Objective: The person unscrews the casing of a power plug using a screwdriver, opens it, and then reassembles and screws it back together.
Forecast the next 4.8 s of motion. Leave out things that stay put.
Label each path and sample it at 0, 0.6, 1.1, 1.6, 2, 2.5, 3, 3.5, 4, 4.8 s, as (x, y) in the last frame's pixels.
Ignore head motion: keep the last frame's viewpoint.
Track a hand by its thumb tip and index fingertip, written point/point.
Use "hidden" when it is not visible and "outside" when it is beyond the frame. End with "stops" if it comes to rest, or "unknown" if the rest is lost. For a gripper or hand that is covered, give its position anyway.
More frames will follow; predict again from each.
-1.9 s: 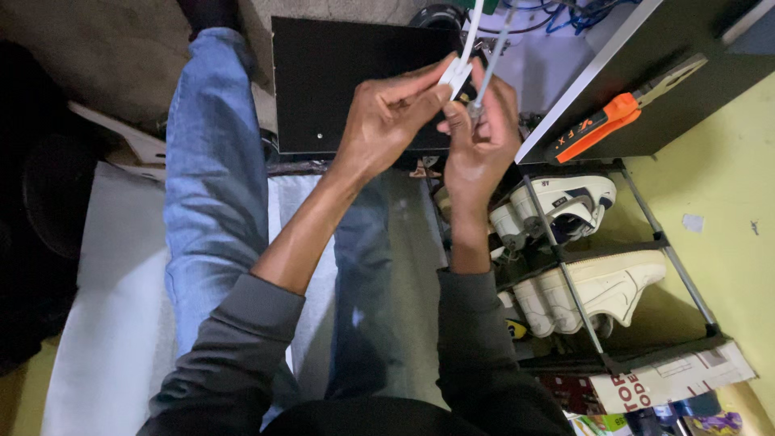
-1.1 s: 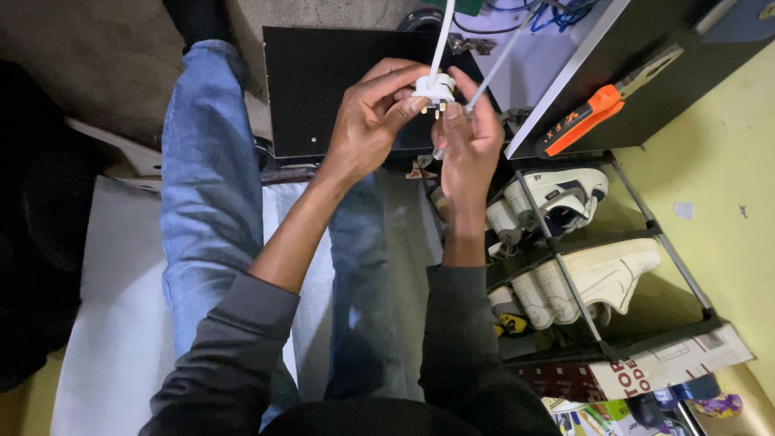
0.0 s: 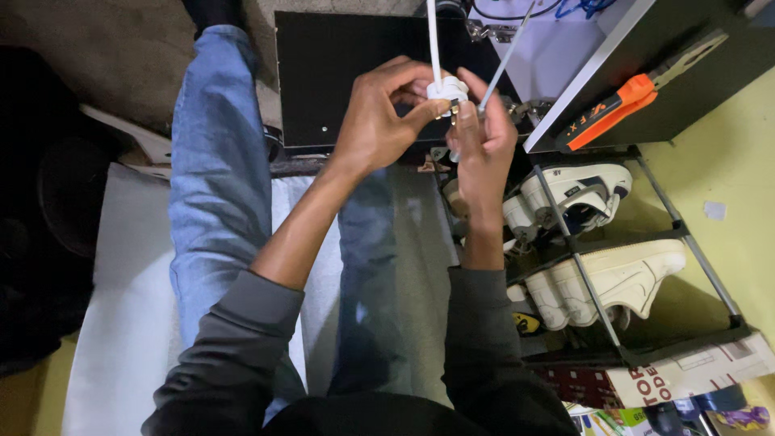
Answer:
white power plug with cord: (448, 94) (446, 90) (451, 78) (454, 83) (440, 87) (450, 81) (450, 79) (445, 76) (451, 71) (449, 70)
white plug cover: (447, 84) (433, 83) (434, 73) (372, 74) (394, 33) (400, 45) (401, 47) (402, 51) (404, 49) (407, 47)
clear-handled screwdriver: (489, 92) (470, 102) (479, 84) (483, 68) (470, 72) (478, 70) (478, 67) (475, 68) (482, 63) (479, 63)
left hand: (445, 105)/(448, 83) (447, 96)/(441, 71) (434, 89)/(436, 48) (385, 60)/(400, 50) (440, 34)/(443, 20) (445, 64)/(445, 37) (445, 66)/(449, 39) (443, 63)/(447, 38) (449, 60)/(455, 45) (449, 56)/(454, 43)
right hand: (464, 103)/(461, 80) (433, 123)/(471, 80) (456, 98)/(464, 58) (484, 85)/(446, 65) (471, 87)/(435, 86) (479, 82)/(443, 73) (479, 80)/(436, 82) (472, 79)/(439, 65) (474, 77)/(443, 61) (473, 75)/(445, 57)

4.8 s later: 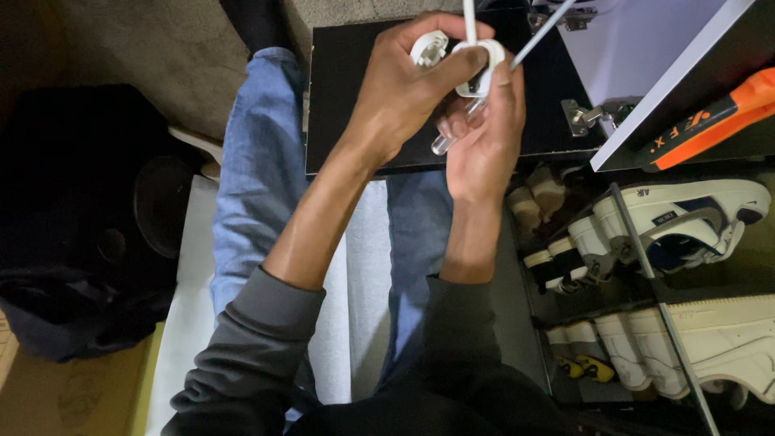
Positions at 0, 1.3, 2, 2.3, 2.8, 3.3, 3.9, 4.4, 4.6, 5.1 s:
white power plug with cord: (481, 69) (493, 67) (495, 64) (490, 64) (489, 65) (482, 66) (475, 52) (478, 45) (476, 37) (482, 41)
white plug cover: (429, 48) (423, 51) (421, 52) (420, 55) (430, 58) (435, 63) (401, 31) (447, 20) (455, 32) (467, 36)
clear-handled screwdriver: (518, 58) (532, 57) (535, 58) (528, 62) (527, 60) (517, 62) (513, 69) (523, 72) stops
left hand: (478, 54)/(485, 38) (474, 60)/(478, 33) (471, 63)/(466, 45) (470, 60)/(468, 43) (472, 57)/(466, 47) (462, 56)/(462, 49) (405, 8)/(433, 12) (457, 52)/outside (468, 64)/outside (463, 60)/outside
right hand: (510, 73)/(477, 55) (528, 77)/(488, 67) (528, 74)/(495, 61) (518, 76)/(492, 51) (520, 75)/(484, 61) (510, 78)/(472, 67) (492, 73)/(482, 42) (467, 73)/(489, 35) (461, 76)/(488, 31) (466, 73)/(496, 30)

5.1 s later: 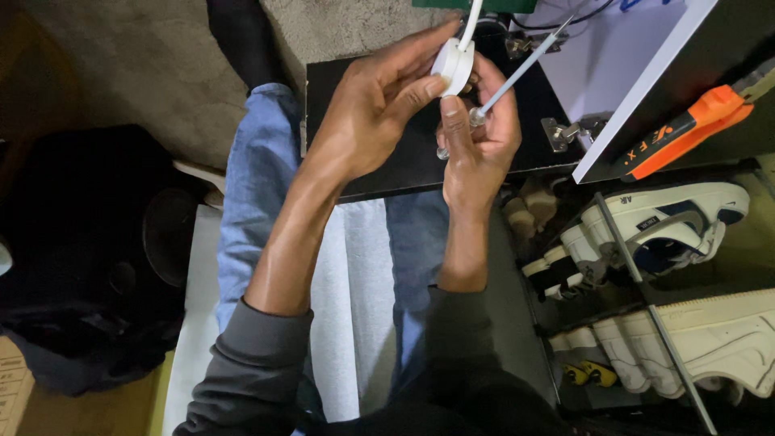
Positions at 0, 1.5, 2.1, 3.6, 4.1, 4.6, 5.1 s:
white power plug with cord: (459, 68) (466, 90) (472, 83) (459, 46) (469, 56) (480, 65) (485, 95)
white plug cover: (444, 64) (458, 98) (466, 92) (463, 43) (473, 51) (487, 65) (482, 101)
clear-handled screwdriver: (500, 92) (507, 100) (527, 97) (510, 75) (521, 74) (534, 82) (527, 75)
left hand: (441, 87)/(451, 20) (459, 108)/(464, 64) (468, 105)/(467, 65) (444, 57)/(445, 26) (455, 67)/(454, 40) (452, 52)/outside (462, 102)/(485, 69)
right hand: (446, 97)/(474, 56) (455, 108)/(473, 81) (484, 102)/(496, 73) (453, 71)/(478, 41) (473, 64)/(488, 44) (499, 65)/(487, 62) (509, 77)/(489, 82)

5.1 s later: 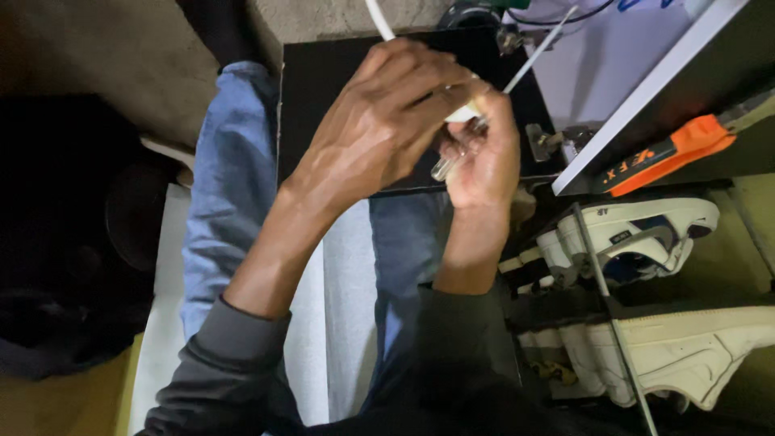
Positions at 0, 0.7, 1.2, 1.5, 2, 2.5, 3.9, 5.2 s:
white power plug with cord: (464, 110) (445, 69) (388, 69) (354, 72) (341, 38) outside outside (381, 50)
white plug cover: (460, 116) (439, 51) (378, 55) (343, 62) (332, 29) hidden hidden hidden
clear-handled screwdriver: (509, 88) (508, 93) (459, 52) (418, 42) outside outside hidden (466, 65)
left hand: (439, 120)/(464, 89) (430, 84)/(432, 57) (386, 88)/(372, 58) (354, 87)/(337, 74) (340, 60)/(330, 15) outside outside (374, 79)/(374, 43)
right hand: (490, 89)/(469, 91) (466, 91)/(465, 50) (414, 73)/(411, 45) (387, 71)/(380, 44) (366, 39)/(365, 12) outside unknown

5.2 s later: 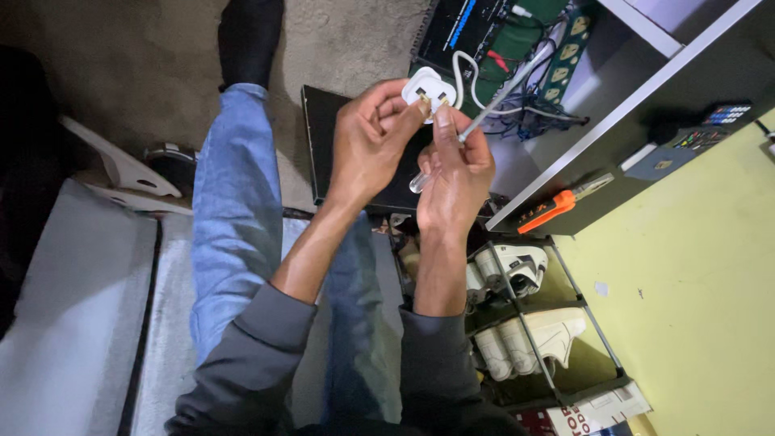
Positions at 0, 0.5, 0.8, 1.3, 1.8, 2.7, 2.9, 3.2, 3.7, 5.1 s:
white power plug with cord: (429, 93) (426, 102) (427, 102) (431, 109) (420, 107) (435, 124) (436, 125) stops
clear-handled screwdriver: (482, 116) (475, 129) (471, 133) (480, 141) (488, 213) (480, 195) (478, 195) (474, 198) (474, 201) (474, 190)
left hand: (421, 109)/(420, 88) (417, 118)/(418, 96) (421, 118)/(418, 96) (425, 123)/(422, 102) (418, 118)/(416, 101) (432, 135)/(432, 118) (433, 138)/(433, 119) (434, 140)/(431, 115) stops
right hand: (446, 118)/(442, 112) (444, 123)/(439, 119) (444, 124)/(440, 120) (458, 144)/(459, 129) (490, 251)/(500, 223) (498, 235)/(496, 216) (497, 234)/(494, 216) (496, 237)/(496, 215) (494, 222)/(481, 208) (497, 227)/(488, 186)

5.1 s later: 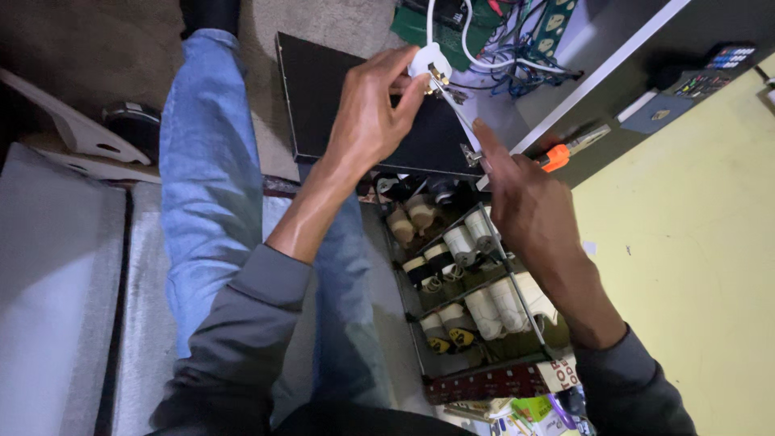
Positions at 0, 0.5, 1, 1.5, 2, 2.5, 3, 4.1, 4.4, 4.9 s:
white power plug with cord: (430, 67) (426, 71) (423, 70) (423, 70) (425, 74) (424, 67) (424, 68) (417, 74) stops
clear-handled screwdriver: (470, 132) (441, 156) (459, 145) (442, 155) (448, 152) (465, 138) (431, 158) (426, 162) (452, 145) (450, 144)
left hand: (425, 76)/(421, 45) (422, 85)/(418, 50) (420, 82)/(419, 51) (419, 82)/(417, 49) (419, 85)/(419, 52) (418, 82)/(418, 50) (420, 81)/(420, 49) (410, 87)/(410, 58) stops
right hand: (494, 171)/(484, 127) (462, 175)/(433, 144) (470, 176)/(466, 134) (459, 174)/(438, 145) (454, 176)/(452, 141) (480, 165)/(469, 125) (451, 175)/(428, 145) (445, 176)/(416, 151) (464, 175)/(457, 136) (462, 174)/(453, 129)

